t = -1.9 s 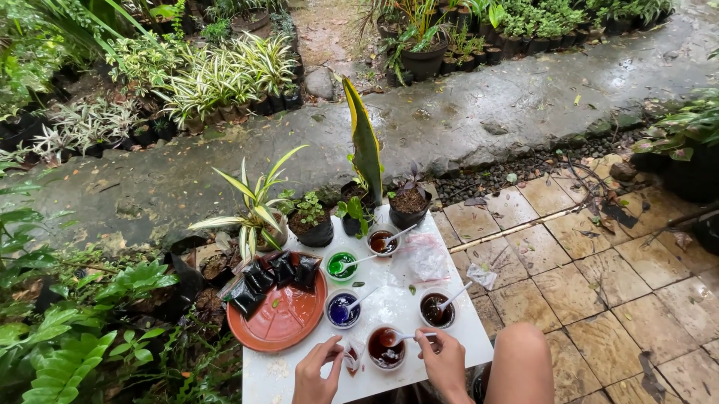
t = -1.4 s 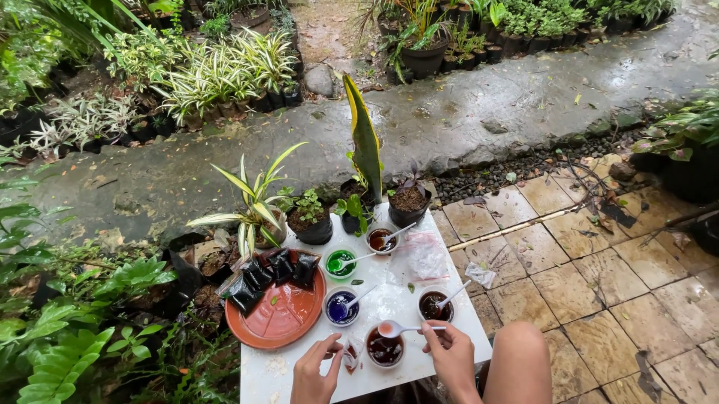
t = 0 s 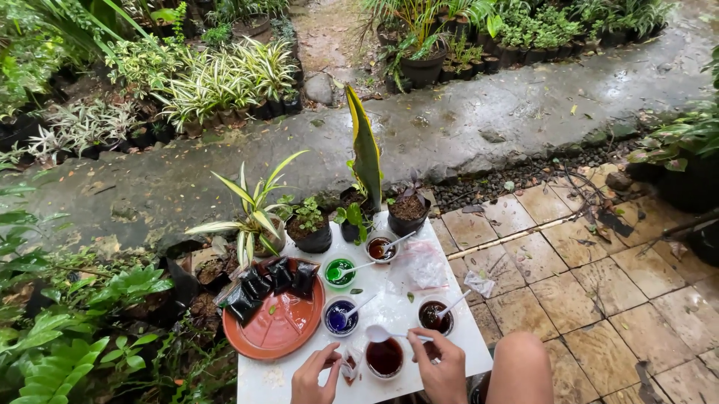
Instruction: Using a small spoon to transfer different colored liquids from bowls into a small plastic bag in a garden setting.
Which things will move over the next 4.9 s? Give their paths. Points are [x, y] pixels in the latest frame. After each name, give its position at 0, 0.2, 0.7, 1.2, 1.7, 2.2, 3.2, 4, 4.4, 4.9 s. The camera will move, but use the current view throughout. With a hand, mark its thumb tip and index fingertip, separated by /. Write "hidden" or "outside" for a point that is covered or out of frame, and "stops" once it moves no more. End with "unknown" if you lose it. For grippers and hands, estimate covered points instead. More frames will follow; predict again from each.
white plastic spoon: [397, 336] [408, 337] [405, 343] [405, 344] [406, 341] [397, 337] [367, 361] [403, 340] stops
right hand: [410, 337]/[408, 333] [419, 335]/[418, 334] [411, 339]/[410, 342] [417, 340]/[415, 343] [424, 337]/[421, 336] [414, 332]/[411, 332] [374, 366]/[368, 356] [416, 338]/[413, 337] [406, 342]/[404, 342] [407, 342]/[405, 343]

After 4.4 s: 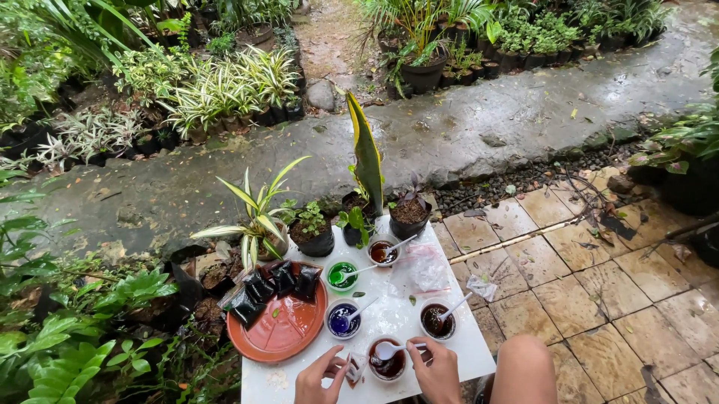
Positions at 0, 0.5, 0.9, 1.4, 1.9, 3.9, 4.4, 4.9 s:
white plastic spoon: [402, 347] [404, 348] [405, 344] [407, 339] [405, 339] [370, 366] stops
left hand: [348, 367]/[342, 346] [348, 368]/[344, 346] [347, 367]/[344, 346] [348, 367]/[344, 346] [348, 368]/[344, 346] [265, 380]/[243, 349] unknown
right hand: [408, 344]/[407, 345] [409, 345]/[407, 347] [419, 339]/[417, 341] [422, 335]/[420, 335] [420, 334]/[418, 334] [378, 372]/[372, 362] [372, 369]/[367, 359] [371, 368]/[366, 359]

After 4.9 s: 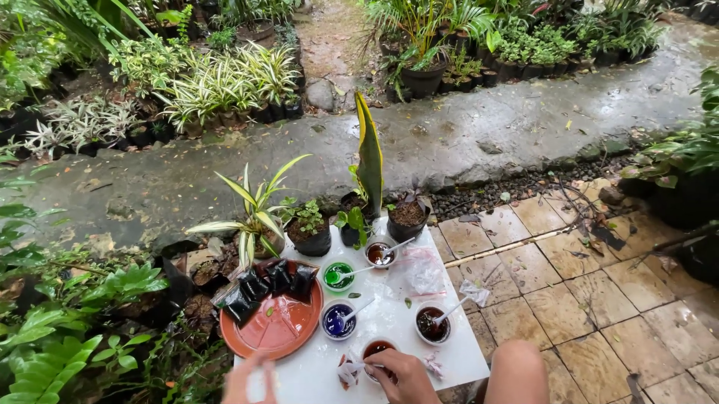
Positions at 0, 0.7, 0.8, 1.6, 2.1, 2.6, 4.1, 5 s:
white plastic spoon: [364, 365] [366, 364] [365, 366] [379, 356] [403, 331] [398, 341] [399, 346] [404, 337]
left hand: [273, 361]/[267, 347] [346, 373]/[348, 358] [346, 374]/[349, 360] [349, 368]/[347, 364] [337, 369]/[337, 366] [341, 372]/[343, 369] [340, 360]/[341, 355] [343, 357]/[343, 353]
right hand: [366, 369]/[362, 361] [370, 368]/[364, 360] [372, 369]/[365, 361] [386, 358]/[380, 350] [419, 329]/[415, 325] [410, 333]/[409, 332] [401, 336]/[401, 340] [417, 326]/[415, 327]

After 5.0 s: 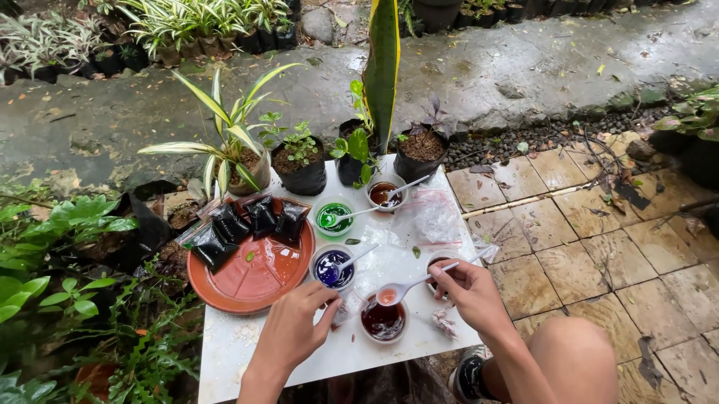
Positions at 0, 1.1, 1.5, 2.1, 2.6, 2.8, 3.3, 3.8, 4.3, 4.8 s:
white plastic spoon: [413, 283] [361, 303] [367, 304] [410, 274] [408, 291] [404, 295] [402, 298] [408, 290] [393, 287] [376, 303]
right hand: [431, 270]/[428, 271] [380, 311]/[371, 300] [381, 308]/[373, 301] [432, 270]/[428, 266] [422, 280]/[420, 280] [412, 286]/[412, 287] [409, 287]/[408, 290] [423, 277]/[422, 277] [413, 290]/[407, 282] [393, 309]/[387, 298]

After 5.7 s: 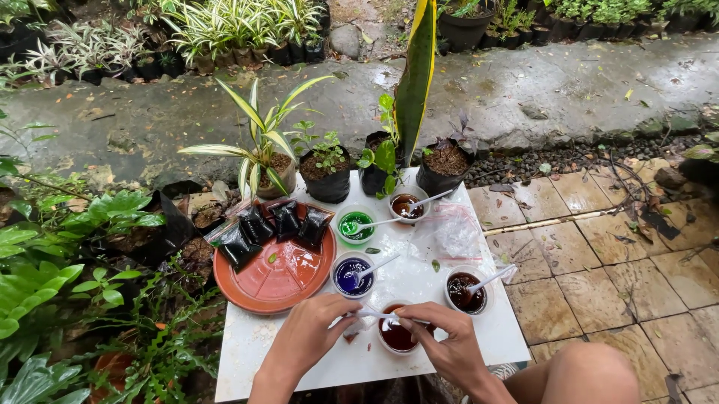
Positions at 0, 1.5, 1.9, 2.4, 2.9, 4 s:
white plastic spoon: [384, 315] [420, 310] [426, 307] [428, 300] [432, 295] [438, 292]
small clear plastic bag with red liquid: [356, 327] [354, 327] [353, 327] [357, 326] [373, 321] [361, 324]
left hand: [355, 321]/[360, 306] [351, 316]/[359, 298] [350, 316]/[358, 289] [352, 315]/[361, 279] [364, 320]/[372, 285] [354, 318]/[362, 276]
right hand: [402, 322]/[396, 313] [429, 300]/[429, 303] [438, 296]/[437, 297] [447, 287]/[444, 287] [453, 284]/[449, 287] [456, 284]/[453, 285]

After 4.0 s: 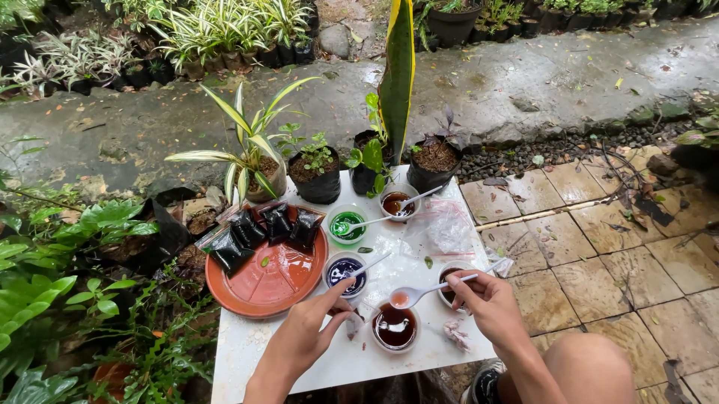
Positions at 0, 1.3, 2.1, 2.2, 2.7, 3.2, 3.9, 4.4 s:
white plastic spoon: [430, 288] [381, 315] [394, 302] [401, 300] [425, 286] [419, 303] stops
left hand: [348, 317]/[353, 275] [353, 319]/[359, 288] [345, 320]/[353, 291] stops
right hand: [448, 279]/[445, 280] [395, 325]/[389, 315] [413, 309]/[406, 298] [421, 304]/[414, 296] [442, 283]/[439, 279] [429, 295]/[427, 296] [425, 295]/[425, 297] [430, 291]/[429, 293]

